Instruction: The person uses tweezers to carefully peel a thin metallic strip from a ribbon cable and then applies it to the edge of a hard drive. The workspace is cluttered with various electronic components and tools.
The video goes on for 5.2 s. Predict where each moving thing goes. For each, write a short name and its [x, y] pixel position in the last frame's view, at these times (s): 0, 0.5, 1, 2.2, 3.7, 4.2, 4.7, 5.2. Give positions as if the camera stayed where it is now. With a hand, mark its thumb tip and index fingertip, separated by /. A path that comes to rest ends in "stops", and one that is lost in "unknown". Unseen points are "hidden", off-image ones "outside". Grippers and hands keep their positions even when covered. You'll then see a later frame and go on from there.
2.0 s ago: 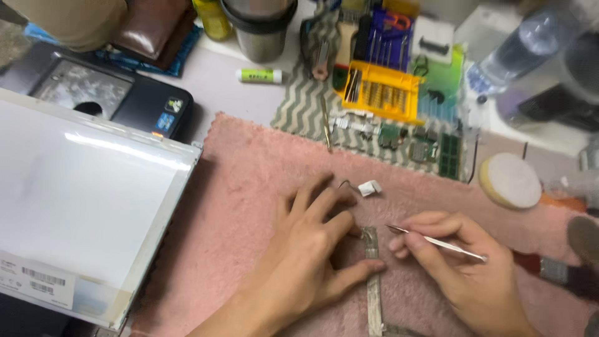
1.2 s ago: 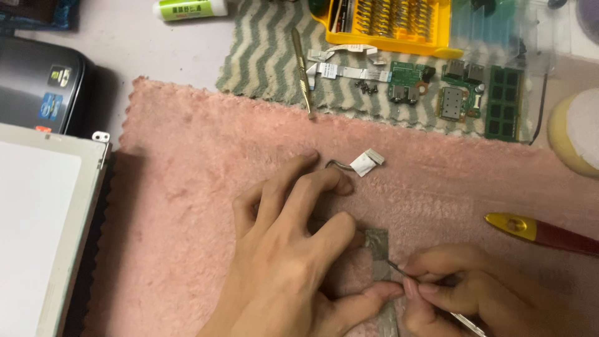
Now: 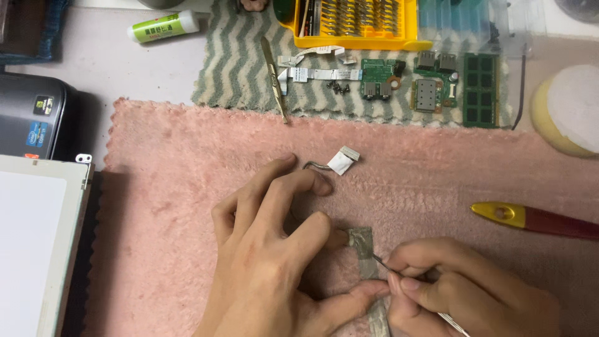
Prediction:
thin silver precision screwdriver: [427, 301] [427, 303] [424, 296] [428, 298] [400, 223] [395, 223] [394, 226] [396, 229]
left hand: [390, 292]/[338, 243] [389, 291]/[336, 242] [390, 285]/[332, 248] [392, 290]/[337, 241] [379, 294]/[355, 235] stops
right hand: [400, 254]/[411, 301] [401, 290]/[387, 293] [398, 272]/[396, 286] [411, 273]/[391, 252] [384, 256]/[377, 222] [380, 253]/[376, 227] [380, 256]/[380, 233] [382, 263]/[381, 240]

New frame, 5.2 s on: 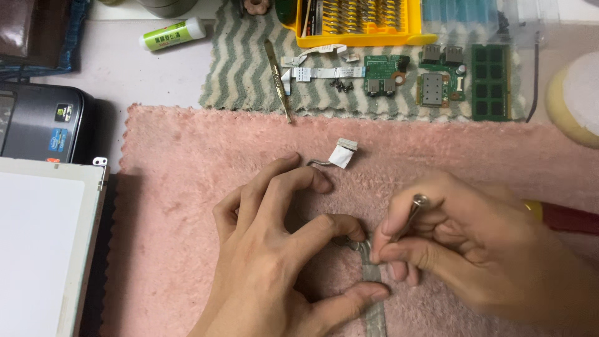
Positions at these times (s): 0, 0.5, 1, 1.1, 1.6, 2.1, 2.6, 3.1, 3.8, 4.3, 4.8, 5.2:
left hand: [389, 296]/[360, 235] [389, 297]/[362, 234] [388, 298]/[361, 235] [387, 297]/[361, 235] [387, 295]/[361, 235] [388, 293]/[361, 234] [385, 296]/[359, 235] [384, 296]/[359, 234] [381, 296]/[357, 233] [381, 293]/[357, 235] [376, 293]/[358, 234] [376, 298]/[357, 236]
right hand: [387, 262]/[385, 238] [389, 257]/[389, 232] [387, 257]/[387, 237] [386, 260]/[381, 243] [386, 258]/[384, 235] [381, 258]/[385, 238] [388, 252]/[387, 237] [376, 253]/[378, 242] [377, 256]/[375, 240] [371, 252]/[367, 239] [372, 263]/[369, 240] [373, 254]/[367, 235]

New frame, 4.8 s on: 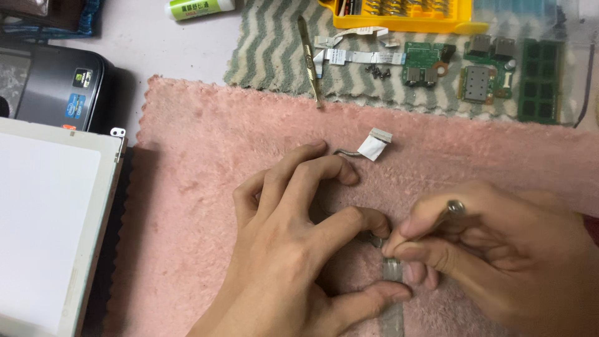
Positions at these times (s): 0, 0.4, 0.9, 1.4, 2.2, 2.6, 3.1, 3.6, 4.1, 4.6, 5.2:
thin silver precision screwdriver: [428, 227] [431, 223] [435, 220] [439, 220] [443, 218] [436, 225] [438, 224] [441, 222] [441, 223] [439, 219] [438, 218]
right hand: [399, 259]/[399, 235] [401, 251]/[397, 230] [411, 252]/[406, 232] [413, 249]/[408, 236] [419, 245]/[418, 234] [406, 250]/[402, 248] [404, 251]/[407, 247] [413, 247]/[409, 246] [415, 247]/[415, 239] [406, 251]/[412, 241] [402, 246]/[411, 240]

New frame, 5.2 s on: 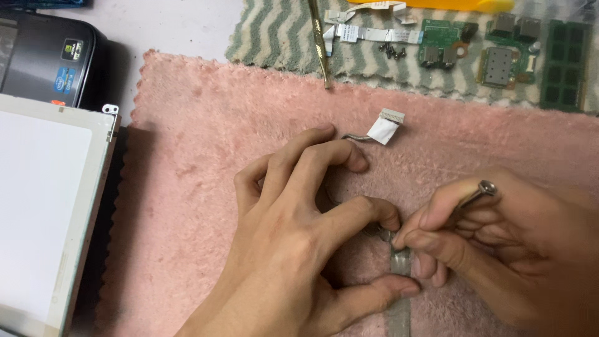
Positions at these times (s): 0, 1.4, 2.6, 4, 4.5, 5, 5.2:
thin silver precision screwdriver: [454, 209] [459, 204] [462, 198] [469, 202] [467, 209] [470, 208] [474, 203]
right hand: [413, 237]/[423, 231] [422, 231]/[428, 222] [438, 222]/[452, 213] [440, 225]/[444, 216] [443, 232]/[443, 227] [442, 234]/[445, 227] [441, 231]/[448, 222]

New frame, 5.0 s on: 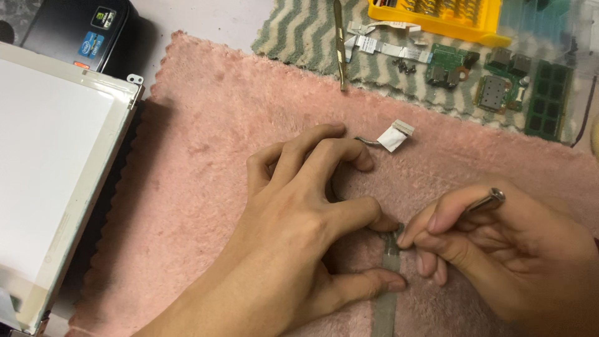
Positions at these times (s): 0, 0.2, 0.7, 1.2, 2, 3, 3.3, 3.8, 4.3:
thin silver precision screwdriver: [458, 216] [461, 212] [453, 219] [485, 212] [478, 217] hidden hidden hidden outside
gray foil-wrapped ribbon cable with white connector: [391, 252] [391, 252] [392, 254] [409, 255] [414, 250] hidden hidden hidden hidden
left hand: [400, 290]/[391, 229] [400, 291]/[390, 229] [404, 290]/[389, 231] [415, 296]/[404, 232] [426, 290]/[411, 224] outside outside [545, 126]/[598, 84] unknown
right hand: [431, 238]/[435, 231] [430, 236]/[438, 227] [428, 241]/[435, 237] [446, 238]/[462, 232] [449, 240]/[452, 236] outside outside outside outside

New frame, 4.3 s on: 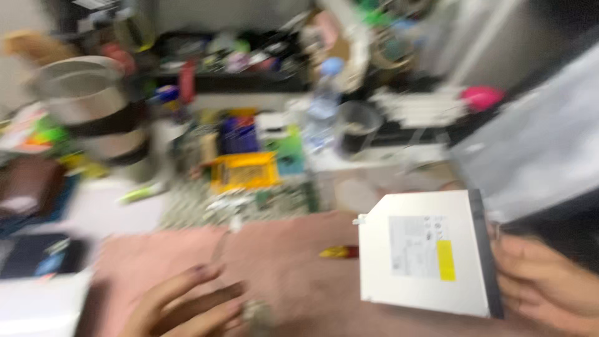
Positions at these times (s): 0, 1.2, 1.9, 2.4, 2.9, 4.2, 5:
thin silver precision screwdriver: [497, 234] [369, 286] [325, 318] outside outside outside [344, 335]
gray foil-wrapped ribbon cable with white connector: hidden [273, 319] [253, 303] [260, 303] [252, 297] [262, 305] [258, 305]
silver laptop optical drive: [429, 253] [310, 314] stops
right hand: [486, 251]/[470, 264] [371, 263]/[358, 301] [311, 323]/[313, 314] outside outside outside [327, 336]/outside

